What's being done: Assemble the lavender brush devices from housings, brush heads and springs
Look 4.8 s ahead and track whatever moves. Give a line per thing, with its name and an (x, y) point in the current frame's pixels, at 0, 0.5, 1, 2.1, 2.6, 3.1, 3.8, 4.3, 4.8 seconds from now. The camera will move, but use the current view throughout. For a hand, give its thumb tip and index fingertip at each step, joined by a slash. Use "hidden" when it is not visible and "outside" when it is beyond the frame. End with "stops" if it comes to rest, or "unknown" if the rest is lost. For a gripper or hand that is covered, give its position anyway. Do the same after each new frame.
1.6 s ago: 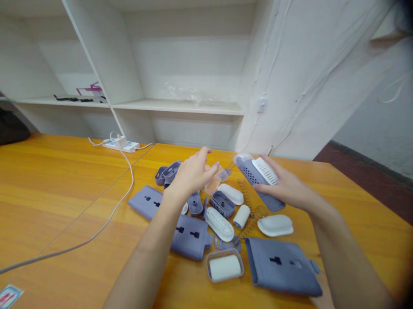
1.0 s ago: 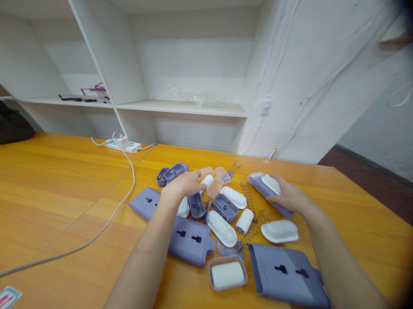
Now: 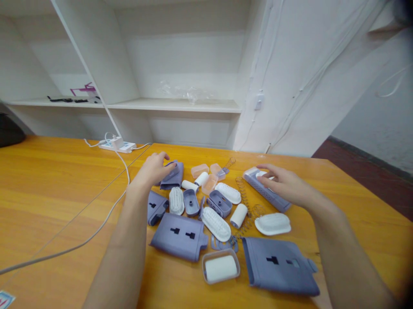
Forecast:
lavender brush housing: (173, 176) (173, 176) (173, 176) (177, 170) (179, 169) (200, 154) (216, 154) (212, 164) (219, 171)
white roller: (239, 215) (239, 215) (239, 215) (237, 214) (240, 208) (239, 181) (232, 173) (239, 175) (238, 173)
small lavender end cap: (169, 166) (159, 174) hidden (147, 177) stops
left hand: (176, 164)/(169, 161) (161, 181)/(158, 167) unknown
right hand: (258, 177)/(256, 168) (257, 177)/(254, 168) (256, 176)/(253, 169) (239, 225)/(237, 205) (242, 217)/(234, 203) (239, 163)/(232, 182) (229, 176)/(226, 168) (234, 174)/(230, 172) (233, 171)/(233, 170)

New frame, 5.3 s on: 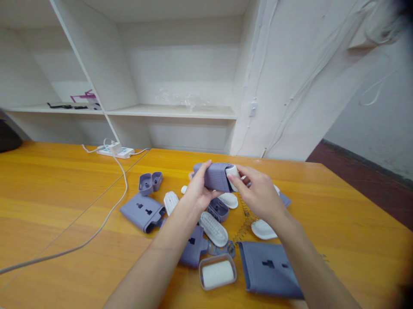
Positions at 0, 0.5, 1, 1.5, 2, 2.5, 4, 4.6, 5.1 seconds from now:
lavender brush housing: (215, 177) (217, 178) (220, 180) (222, 182) (219, 180) (211, 175) (199, 168) (191, 164) (189, 163)
white roller: (233, 178) (233, 177) (239, 183) (242, 185) (238, 182) (229, 178) (219, 173) (211, 169) (209, 169)
right hand: (230, 174)/(229, 176) (230, 173)/(229, 172) (231, 174)/(228, 180) (234, 176)/(233, 170) (234, 172)/(228, 170) (227, 184)/(224, 166) (216, 187)/(220, 157) (231, 203)/(221, 198) (231, 223)/(222, 220)

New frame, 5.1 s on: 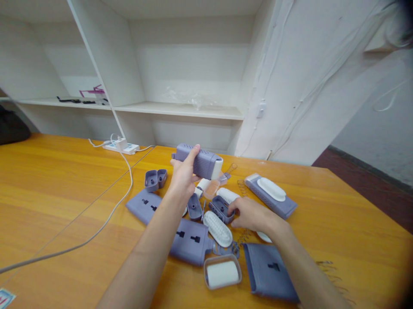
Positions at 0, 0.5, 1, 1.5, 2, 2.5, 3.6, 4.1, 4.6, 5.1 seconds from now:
lavender brush housing: (197, 161) (195, 160) (198, 162) (199, 163) (209, 167) (222, 175) (223, 174) (227, 175) (226, 172) (223, 169)
white roller: (217, 168) (215, 168) (217, 170) (219, 171) (228, 176) hidden hidden hidden hidden hidden
clear plastic roller cover: (212, 190) (212, 190) (212, 190) (227, 188) (249, 186) (247, 183) (249, 182) (254, 183) (251, 181) (241, 177)
left hand: (200, 146)/(185, 153) (199, 146)/(184, 153) (203, 146)/(187, 152) (205, 147)/(187, 152) (214, 151)/(199, 155) (227, 159)/(213, 164) stops
right hand: (236, 224)/(227, 220) (224, 198)/(218, 191) (212, 207)/(209, 206) (215, 200)/(211, 192) (240, 188)/(242, 170) (241, 174)/(246, 167) (244, 176)/(243, 166) (237, 181)/(249, 168) (238, 178)/(248, 165) (232, 183)/(239, 161)

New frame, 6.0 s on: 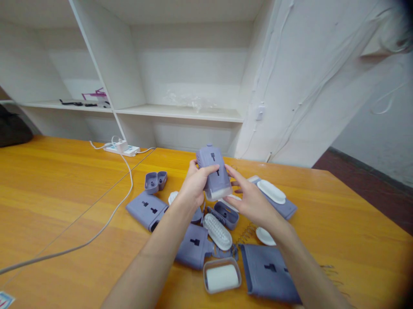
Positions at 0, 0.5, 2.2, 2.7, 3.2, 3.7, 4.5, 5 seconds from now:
lavender brush housing: (213, 170) (207, 170) (225, 181) (230, 186) (228, 188) (229, 187) (228, 184) (224, 181)
clear plastic roller cover: (219, 192) (221, 185) (227, 206) (229, 213) (227, 213) (226, 215) (224, 213) (219, 209)
white brush head: (231, 202) (229, 199) (242, 177) (244, 178) (243, 180) (244, 180) (243, 181) (237, 175)
left hand: (219, 164)/(207, 159) (213, 164)/(202, 157) (228, 157)/(225, 155) (235, 161)/(228, 159) (236, 163)/(228, 160) (237, 163)/(229, 158) (236, 162)/(228, 154) (231, 159)/(223, 150)
right hand: (225, 195)/(224, 167) (237, 208)/(232, 199) (238, 176)/(242, 161) (240, 176)/(244, 160) (240, 175)/(240, 164) (239, 178)/(241, 163) (240, 178)/(243, 164) (233, 181)/(234, 160)

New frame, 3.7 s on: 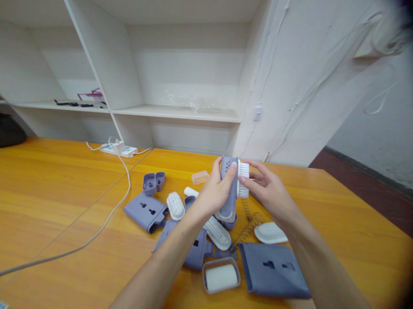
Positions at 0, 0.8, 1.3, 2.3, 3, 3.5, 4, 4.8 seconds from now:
lavender brush housing: (228, 187) (226, 184) (222, 181) (227, 174) (228, 179) (232, 179) (233, 185) (231, 188)
clear plastic roller cover: (226, 215) (224, 213) (219, 209) hidden hidden hidden hidden hidden
white brush head: (243, 179) (242, 180) (236, 175) (237, 178) (239, 183) (238, 190) (235, 198) (234, 199)
left hand: (236, 163)/(227, 158) (235, 161)/(227, 154) (230, 159)/(222, 150) (235, 180)/(226, 162) (234, 172)/(221, 163) (239, 183)/(228, 163) (237, 188)/(234, 170) (197, 198)/(199, 190)
right hand: (238, 178)/(240, 163) (239, 178)/(241, 164) (232, 180)/(233, 160) (235, 187)/(234, 162) (229, 199)/(236, 160) (230, 193)/(234, 165) (227, 201)/(231, 174) (257, 218)/(251, 215)

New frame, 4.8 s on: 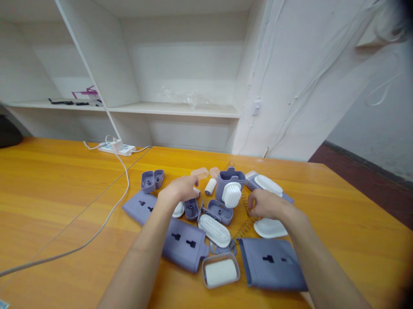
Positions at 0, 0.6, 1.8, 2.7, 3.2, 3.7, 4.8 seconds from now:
long metal spring: (243, 227) (248, 218) (269, 186) (275, 178) (255, 173) (250, 178) (251, 177)
lavender spring plate: (223, 249) (223, 249) hidden hidden (226, 162) (233, 167) (230, 173)
left hand: (196, 195)/(197, 186) (184, 190)/(188, 183) (240, 238)/(240, 235) (240, 214)/(246, 214) (225, 169)/(224, 152) (237, 167)/(243, 172) (232, 175)/(239, 177)
right hand: (257, 214)/(251, 210) (265, 203)/(260, 200) (267, 165)/(271, 152) (271, 160)/(275, 151) (245, 174)/(244, 162) (234, 182)/(228, 168) (236, 179)/(237, 173)

